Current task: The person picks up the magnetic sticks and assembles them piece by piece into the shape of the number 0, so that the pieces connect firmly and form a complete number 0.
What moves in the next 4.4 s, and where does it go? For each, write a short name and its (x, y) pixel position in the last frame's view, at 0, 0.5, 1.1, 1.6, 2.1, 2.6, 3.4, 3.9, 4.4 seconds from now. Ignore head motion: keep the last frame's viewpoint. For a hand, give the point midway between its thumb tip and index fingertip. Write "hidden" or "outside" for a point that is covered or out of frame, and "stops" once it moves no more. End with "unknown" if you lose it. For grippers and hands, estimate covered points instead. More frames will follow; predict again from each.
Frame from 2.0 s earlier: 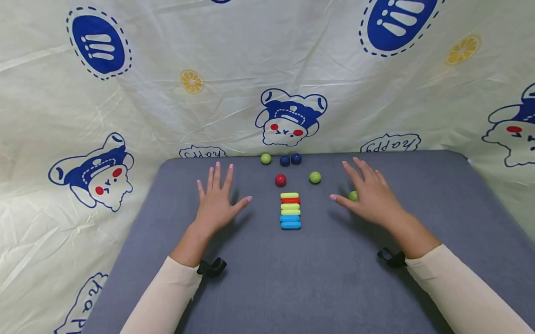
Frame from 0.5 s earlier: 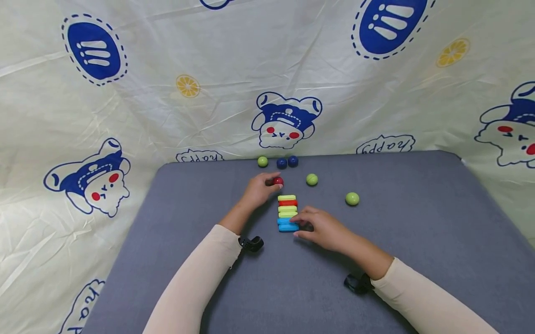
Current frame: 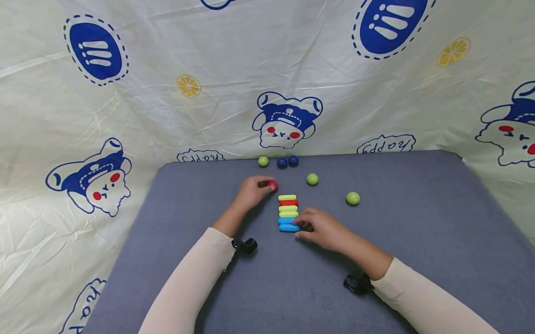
red magnetic ball: (273, 186) (267, 198) (265, 215) (269, 228) (274, 234) stops
left hand: (284, 183) (278, 196) (275, 212) (279, 224) (284, 231) stops
right hand: (304, 229) (304, 232) (305, 233) (307, 233) (306, 233) (306, 232) (326, 201) (355, 187) (358, 194)

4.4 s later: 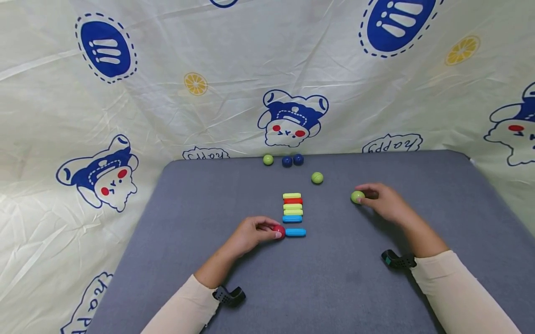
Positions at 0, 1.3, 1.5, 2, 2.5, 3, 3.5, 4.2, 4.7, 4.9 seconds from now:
green magnetic ball: (357, 197) (319, 223) (314, 227) stops
left hand: (289, 229) (289, 229) (289, 229) (289, 229) (289, 227) (289, 224) (295, 217) (300, 217) (297, 217) (293, 213)
right hand: (363, 193) (326, 221) (322, 224) (319, 227) stops

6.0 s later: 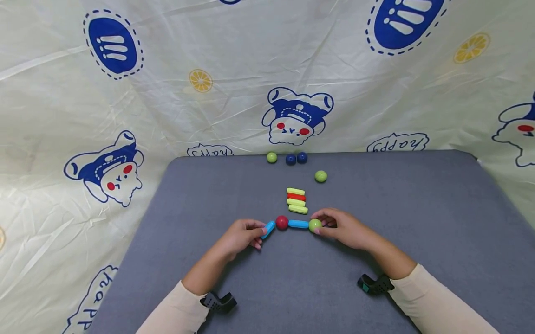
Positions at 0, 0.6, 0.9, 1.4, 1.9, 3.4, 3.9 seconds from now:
blue magnetic stick: (267, 230) (275, 237) (279, 238) (280, 240) stops
left hand: (277, 229) (285, 234) (288, 236) (288, 231) (291, 225) stops
right hand: (321, 224) (321, 223) (322, 223) (322, 222) (321, 222) (334, 176) (328, 174)

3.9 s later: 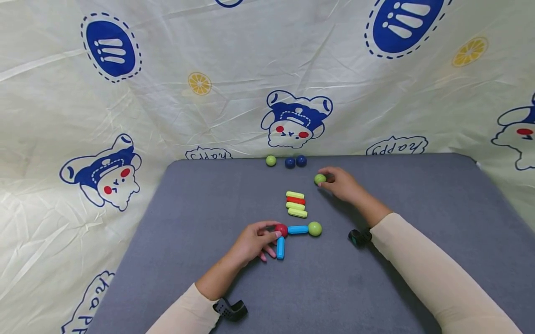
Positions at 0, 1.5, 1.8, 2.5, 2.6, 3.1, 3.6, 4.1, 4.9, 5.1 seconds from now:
green magnetic ball: (320, 180) (303, 237) (294, 257) (283, 266) stops
left hand: (291, 229) (291, 228) (291, 228) (290, 228) (291, 228) (291, 227) (290, 227) (290, 227) (290, 223) (292, 215)
right hand: (327, 177) (311, 235) (302, 254) (291, 263) (290, 263) (289, 262) (292, 257) (308, 231) (315, 226) (315, 226)

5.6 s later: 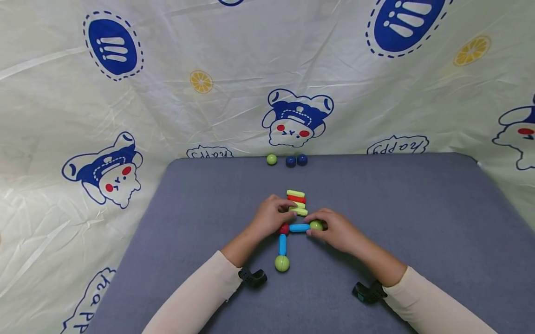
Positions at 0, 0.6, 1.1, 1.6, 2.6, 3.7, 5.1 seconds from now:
red magnetic ball: (283, 229) (283, 229) (283, 226) (286, 216) stops
blue magnetic stick: (299, 228) (299, 228) (300, 225) (302, 216) stops
green magnetic ball: (316, 226) (316, 227) (316, 224) (318, 214) stops
blue magnetic stick: (283, 245) (283, 245) (282, 241) (285, 231) stops
green magnetic ball: (282, 263) (282, 263) (281, 259) (284, 248) stops
yellow magnetic stick: (298, 212) (291, 213) (272, 209) (271, 219) (281, 267) (287, 264) (287, 265)
left hand: (305, 209) (300, 212) (282, 209) (281, 217) (292, 264) (297, 262) (279, 193)
right hand: (315, 226) (313, 227) (313, 224) (315, 215) stops

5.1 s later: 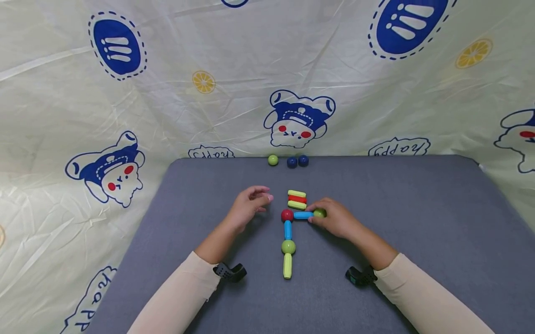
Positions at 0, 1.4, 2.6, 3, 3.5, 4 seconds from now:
green magnetic ball: (273, 160) (273, 160) (274, 178) (273, 188) (271, 198) (272, 216)
left hand: (280, 194) (283, 159) (285, 178) (284, 187) (282, 198) (283, 216)

